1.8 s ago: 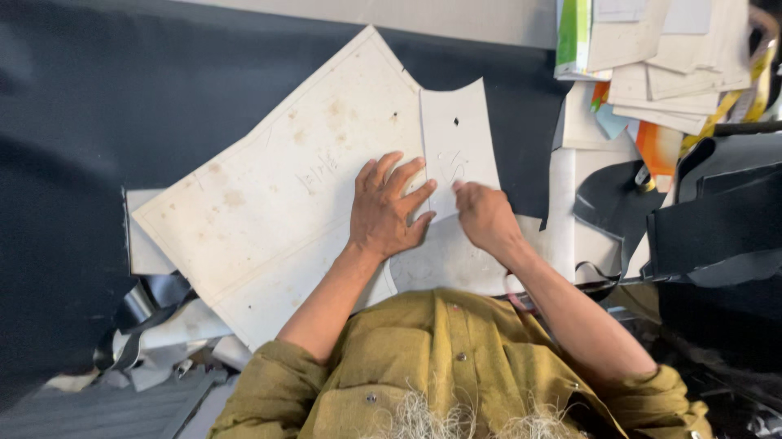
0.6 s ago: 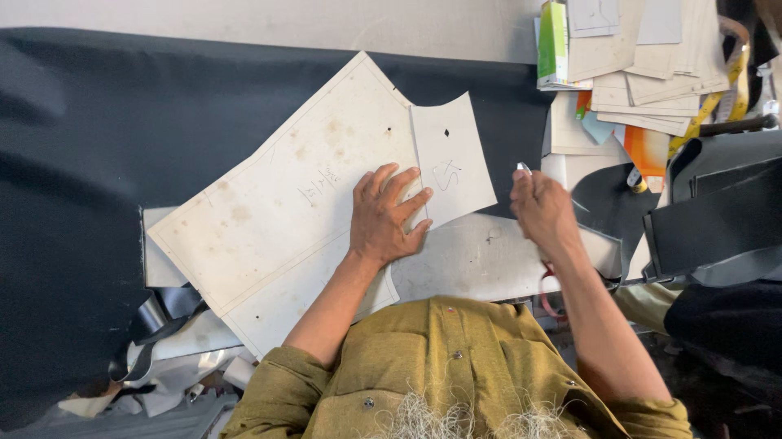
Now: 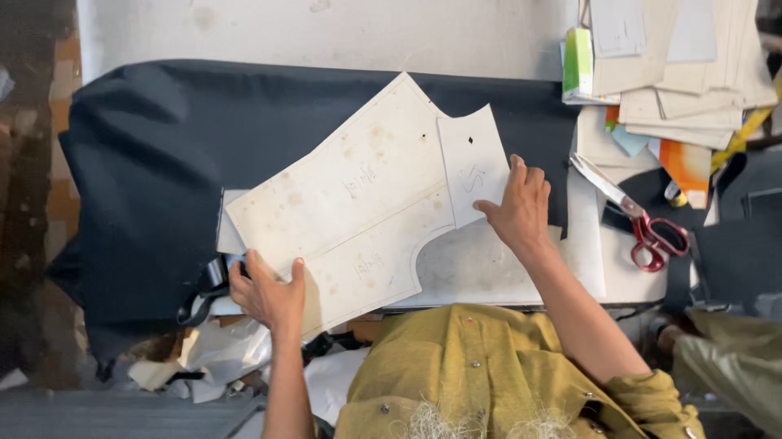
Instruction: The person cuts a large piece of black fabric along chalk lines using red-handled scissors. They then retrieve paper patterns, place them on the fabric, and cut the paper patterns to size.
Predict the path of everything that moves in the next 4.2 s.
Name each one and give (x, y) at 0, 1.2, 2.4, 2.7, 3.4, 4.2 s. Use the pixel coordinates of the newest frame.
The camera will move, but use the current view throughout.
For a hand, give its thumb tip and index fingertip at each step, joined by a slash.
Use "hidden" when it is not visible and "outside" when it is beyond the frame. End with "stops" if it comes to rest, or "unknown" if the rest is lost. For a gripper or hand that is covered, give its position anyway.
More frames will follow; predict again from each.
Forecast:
red-handled scissors: (635, 216) (635, 216) (502, 260) (483, 267) (489, 257) (479, 273)
large cream paper pattern with pointed end: (336, 183) (339, 122) (348, 147) (372, 126) stops
cream paper pattern with curved armhole: (367, 262) (404, 189) (294, 217) (274, 151) (291, 155) (291, 155)
small white paper pattern with diamond hole: (473, 165) (520, 160) (582, 71) stops
left hand: (302, 261)/(253, 249) (310, 234)/(299, 212) (225, 120)/(227, 87) (343, 151)/(337, 117) (395, 215)/(393, 185) (394, 217)/(392, 186)
right hand: (480, 206)/(521, 159) (538, 183)/(534, 176) (476, 218)/(474, 231) (430, 234)/(436, 244) (416, 229)/(427, 240) (415, 234)/(428, 249)

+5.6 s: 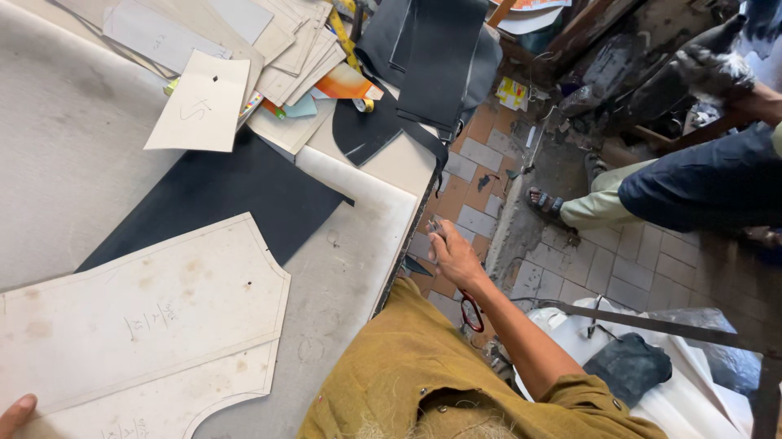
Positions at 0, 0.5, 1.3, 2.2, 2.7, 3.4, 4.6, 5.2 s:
red-handled scissors: (457, 280) (451, 286) (442, 276) (389, 297) (376, 302) (347, 280) (349, 286) (351, 292)
large cream paper pattern with pointed end: hidden hidden (104, 358) (87, 311) stops
cream paper pattern with curved armhole: hidden hidden (156, 269) (174, 248) stops
right hand: (430, 234)/(427, 230) (426, 238)/(425, 237) (411, 231)/(413, 225) (317, 307)/(322, 299) (303, 318)/(310, 307) (264, 325)/(274, 314) (250, 312)/(269, 308) (264, 326)/(283, 320)

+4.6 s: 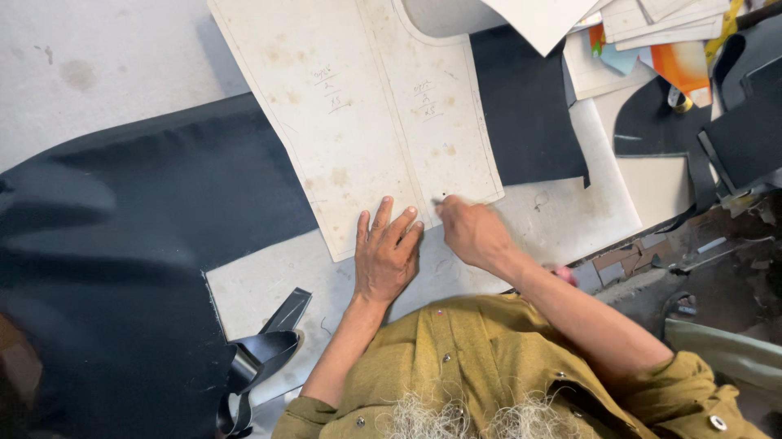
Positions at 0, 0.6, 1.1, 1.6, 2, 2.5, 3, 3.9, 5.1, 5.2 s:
red-handled scissors: (519, 252) (511, 257) (623, 200) (659, 142) stops
large cream paper pattern with pointed end: (328, 110) (328, 110) (328, 110) (328, 110) (334, 100) (344, 133) (323, 135) (258, 265) (251, 252) (242, 247)
cream paper pattern with curved armhole: (434, 104) (434, 104) (434, 104) (434, 104) (442, 104) (438, 101) (393, 113) (585, 123) (586, 190) (566, 117)
left hand: (416, 239)/(421, 228) (418, 242)/(422, 228) (411, 242)/(420, 226) (447, 203)/(440, 179) (384, 208)/(337, 185) (317, 241)/(311, 234) (351, 236)/(317, 221) (270, 315)/(233, 289) (266, 307)/(208, 290) (277, 307)/(217, 286)
right hand: (441, 206)/(451, 215) (436, 225)/(448, 233) (590, 147)/(596, 145) (552, 181)/(581, 137) (562, 239)/(572, 201) (517, 180)/(532, 138) (409, 187)/(398, 150) (650, 130)/(654, 86) (650, 172)/(649, 145) (640, 140)/(645, 105)

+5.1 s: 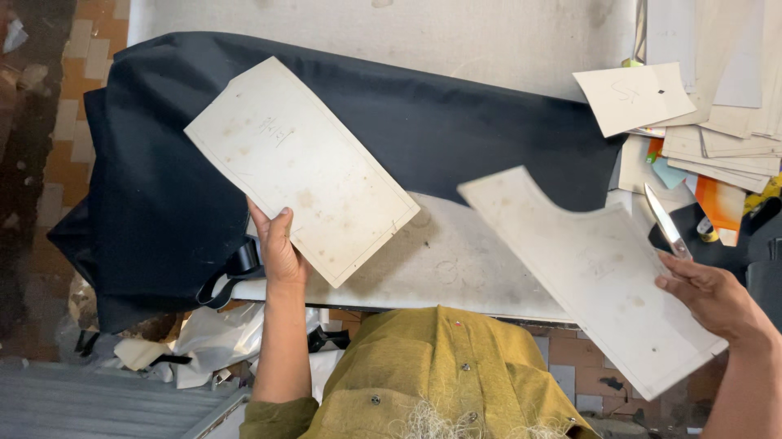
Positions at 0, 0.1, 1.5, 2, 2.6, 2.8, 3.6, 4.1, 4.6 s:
red-handled scissors: (673, 238) (676, 244) (698, 290) (522, 397) (486, 380) (487, 373) stops
large cream paper pattern with pointed end: (299, 171) (294, 164) (383, 242) (381, 248) (375, 256) stops
cream paper pattern with curved armhole: (593, 274) (603, 202) (464, 207) stops
left hand: (289, 213)/(251, 183) (296, 221)/(259, 184) (420, 287)/(422, 293) (422, 294)/(428, 299) (443, 274)/(448, 241) stops
right hand: (656, 278)/(664, 257) (656, 243)/(672, 218) (663, 322)/(662, 322) (516, 414)/(517, 427) (473, 387)/(475, 404) (475, 385)/(474, 400) (471, 379)/(473, 392) stops

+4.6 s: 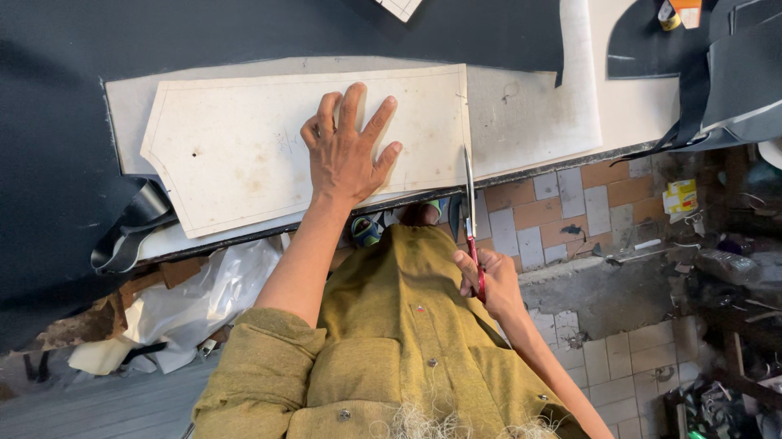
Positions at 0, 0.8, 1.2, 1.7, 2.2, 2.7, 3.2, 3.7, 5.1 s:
red-handled scissors: (470, 229) (468, 198) (468, 175) (467, 208) (468, 182) (468, 180) (540, 192) (571, 155) (502, 218)
large cream paper pattern with pointed end: (305, 144) (300, 143) (300, 144) (297, 173) (293, 167) (289, 163) (280, 168) (239, 92) (239, 92)
cream paper pattern with curved armhole: (401, 7) (401, 7) (401, 7) (401, 7) (401, 7) (401, 7) (401, 7) outside (373, 112)
left hand: (396, 146)/(392, 105) (396, 148)/(391, 106) (395, 147)/(391, 103) (398, 169)/(394, 128) (401, 172)/(393, 131) (400, 171)/(394, 129) (383, 170)/(376, 127) outside (464, 177)/(475, 105)
right hand: (456, 254)/(458, 270) (451, 226)/(461, 248) (451, 199)/(458, 223) (448, 224)/(455, 247) (447, 203)/(457, 229) (449, 200)/(455, 223) (523, 202)/(508, 227) (540, 187)/(539, 197) (495, 248)/(497, 267)

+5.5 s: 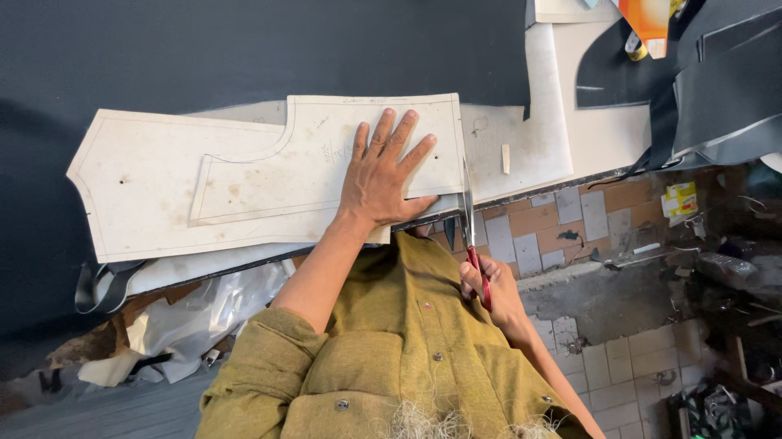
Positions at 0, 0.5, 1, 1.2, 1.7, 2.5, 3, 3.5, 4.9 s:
red-handled scissors: (470, 238) (469, 236) (468, 236) (468, 231) (465, 205) (468, 211) (465, 199) (592, 104) (592, 104)
cream paper pattern with curved armhole: (331, 161) (331, 157) (327, 157) (329, 157) (326, 156) (331, 184) stops
right hand: (462, 265)/(467, 283) (455, 260)/(464, 280) (454, 263)/(461, 283) (452, 252)/(459, 272) (447, 228)/(454, 248) (447, 237)/(451, 256) (449, 226)/(455, 244) (514, 159)/(526, 129) outside

